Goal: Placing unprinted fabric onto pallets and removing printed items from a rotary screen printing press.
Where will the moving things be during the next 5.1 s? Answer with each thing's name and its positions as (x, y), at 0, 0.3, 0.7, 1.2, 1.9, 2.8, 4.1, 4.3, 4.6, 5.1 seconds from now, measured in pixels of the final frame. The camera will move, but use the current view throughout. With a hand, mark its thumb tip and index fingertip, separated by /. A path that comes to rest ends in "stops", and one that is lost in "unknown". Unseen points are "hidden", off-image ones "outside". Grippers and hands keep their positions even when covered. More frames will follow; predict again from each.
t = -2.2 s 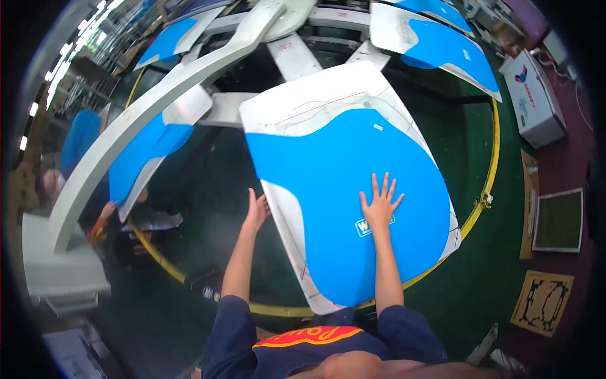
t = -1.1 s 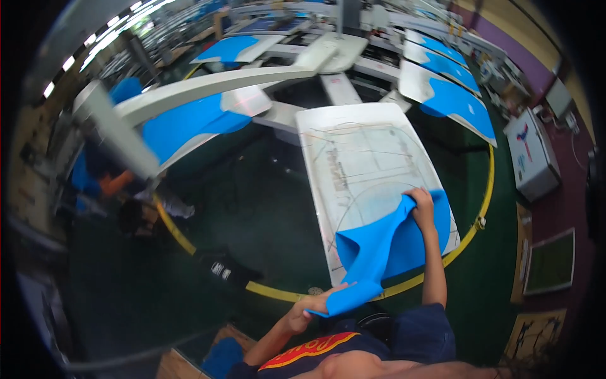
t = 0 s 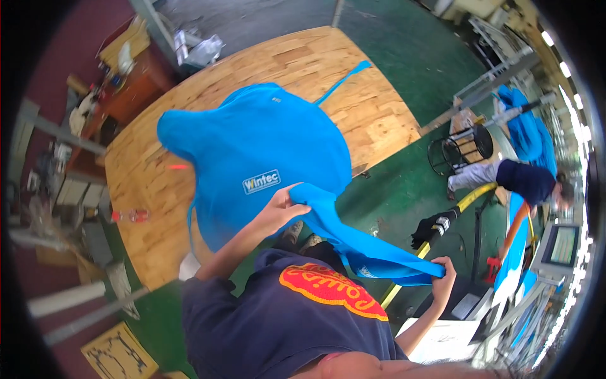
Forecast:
blue Wintec fabric piece: (365, 251) (328, 243) (285, 241) (248, 229) (242, 159) (257, 170) (272, 170) stops
left hand: (309, 205)/(315, 196) (278, 225)/(281, 223) (194, 247)/(197, 242) (62, 232)/(69, 223) (113, 135)/(119, 134) (159, 125)/(158, 124) (283, 101)/(286, 95) (279, 100)/(279, 97) (279, 98)/(279, 96) (276, 94)/(275, 93)
right hand: (434, 271)/(436, 262) (402, 268)/(406, 263) (399, 237)/(404, 231) (391, 167)/(398, 160) (308, 74)/(310, 74) (280, 99)/(282, 97) (294, 113)/(297, 111) (302, 123)/(306, 122) (331, 164)/(336, 162) (351, 182)/(353, 180)

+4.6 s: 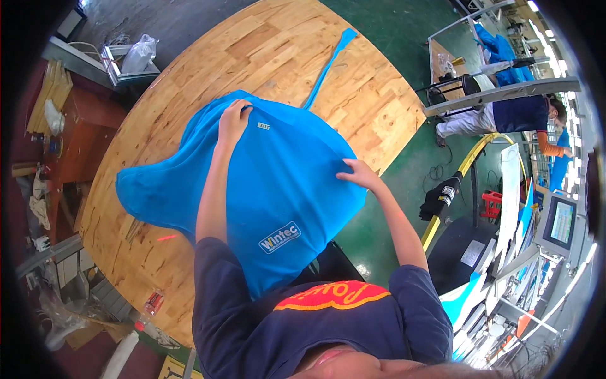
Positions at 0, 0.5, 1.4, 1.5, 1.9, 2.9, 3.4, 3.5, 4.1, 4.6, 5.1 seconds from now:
blue Wintec fabric piece: (270, 185) (277, 186) (230, 211) (298, 262) stops
blue Wintec fabric piece: hidden hidden hidden hidden hidden (435, 314) (435, 314) (437, 318) (443, 319) (454, 258) (447, 252)
left hand: (253, 108)/(252, 105) (247, 105)/(246, 103) (224, 160)/(218, 144) (222, 161)/(216, 144) (234, 152)/(223, 136) (469, 262)/(455, 270) (479, 283)/(472, 284) (475, 293)/(468, 293) (488, 290)/(480, 298) (460, 233)/(469, 227) (443, 299)/(462, 272)
right hand: (338, 176)/(341, 169) (362, 188)/(363, 183) (262, 158)/(253, 140) (281, 140)/(278, 121) (385, 178)/(396, 163) (435, 319)/(436, 325) (433, 321)/(434, 326) (439, 324)/(441, 329) (470, 328)/(474, 327) (483, 278)/(487, 273) (483, 223)/(484, 225)

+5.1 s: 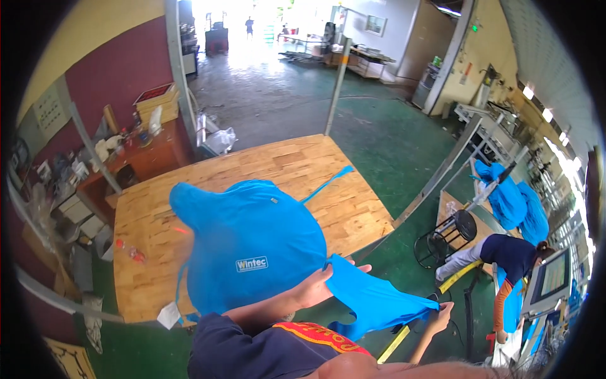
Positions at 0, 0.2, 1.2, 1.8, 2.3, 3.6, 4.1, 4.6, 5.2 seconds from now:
blue Wintec fabric piece: (377, 301) (363, 297) (206, 291) (234, 256) (234, 231) (253, 254) (249, 254) (254, 253) (254, 251)
left hand: (330, 266)/(355, 261) (308, 271)/(330, 258) (115, 256)/(116, 246) (88, 199)/(93, 197) (128, 170)/(132, 168) (180, 192)/(179, 195) (177, 191)/(177, 189) (177, 189)/(178, 186) (188, 208)/(186, 200)
right hand: (440, 304)/(443, 307) (429, 297)/(432, 296) (301, 304)/(300, 299) (313, 207)/(308, 200) (293, 168)/(296, 168) (280, 197)/(283, 198) (280, 197)/(282, 199) (277, 194)/(279, 191) (329, 263)/(332, 257)

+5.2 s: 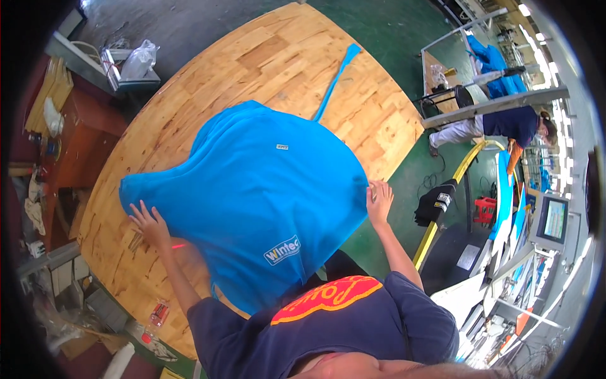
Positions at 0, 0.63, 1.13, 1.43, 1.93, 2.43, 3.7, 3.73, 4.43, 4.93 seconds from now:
blue Wintec fabric piece: (260, 194) (284, 196) (287, 196) (274, 193) (272, 183) stops
blue Wintec fabric piece: hidden hidden hidden hidden hidden hidden (440, 323) (440, 324) (457, 336) (484, 314)
left hand: (157, 205)/(147, 196) (315, 157)/(317, 153) (314, 152)/(315, 149) (321, 151)/(326, 140) (309, 200)/(310, 182) (363, 260)/(373, 239) (473, 280)/(464, 284) (474, 281)/(466, 283) (476, 319)/(468, 318) (500, 273)/(497, 275)
right hand: (368, 191)/(370, 183) (353, 217)/(358, 213) (360, 208)/(362, 206) (368, 208)/(370, 204) (336, 204)/(337, 185) (412, 227)/(423, 217) (448, 308)/(452, 312) (448, 308)/(452, 312) (449, 344)/(457, 348) (475, 344)/(479, 341)

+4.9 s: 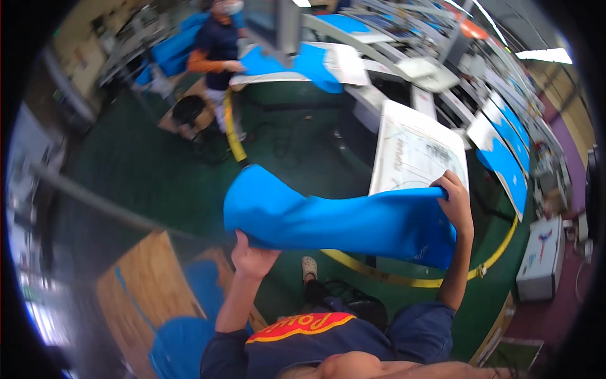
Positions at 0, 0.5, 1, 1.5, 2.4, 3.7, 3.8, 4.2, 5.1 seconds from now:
blue Wintec fabric piece: (346, 223) (191, 358) outside outside outside (207, 374) (206, 372) (207, 371) (214, 362)
left hand: (232, 233)/(261, 209) outside/(141, 371) outside unknown
right hand: (443, 196)/(439, 188) (265, 254)/(248, 255) (167, 287)/(160, 277) (158, 341)/(151, 336) (147, 357)/(145, 353) (160, 338)/(155, 336) (161, 337)/(156, 333) (177, 326)/(174, 316) (192, 314)/(194, 308)

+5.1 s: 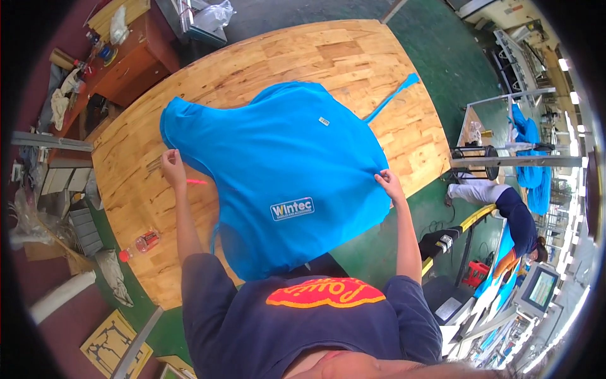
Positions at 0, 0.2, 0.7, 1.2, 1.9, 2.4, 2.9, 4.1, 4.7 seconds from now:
blue Wintec fabric piece: (289, 171) (291, 171) (290, 181) (295, 187) (300, 193) (301, 186) (306, 184) (341, 190) hidden
left hand: (176, 150)/(175, 151) (204, 198)/(202, 199) (244, 264)/(239, 264) (243, 265)/(238, 266) (235, 269)/(234, 271) (243, 269)/(238, 267) (255, 266)/(248, 263) (365, 205)/(363, 188) (434, 317)/(432, 316)
right hand: (375, 175)/(380, 178) (373, 192)/(377, 192) (369, 213)/(377, 219) (366, 221)/(366, 223) (373, 220)/(371, 213) (371, 221)/(372, 208) (374, 223)/(374, 214) (403, 254)/(404, 250) (406, 353)/(406, 359)

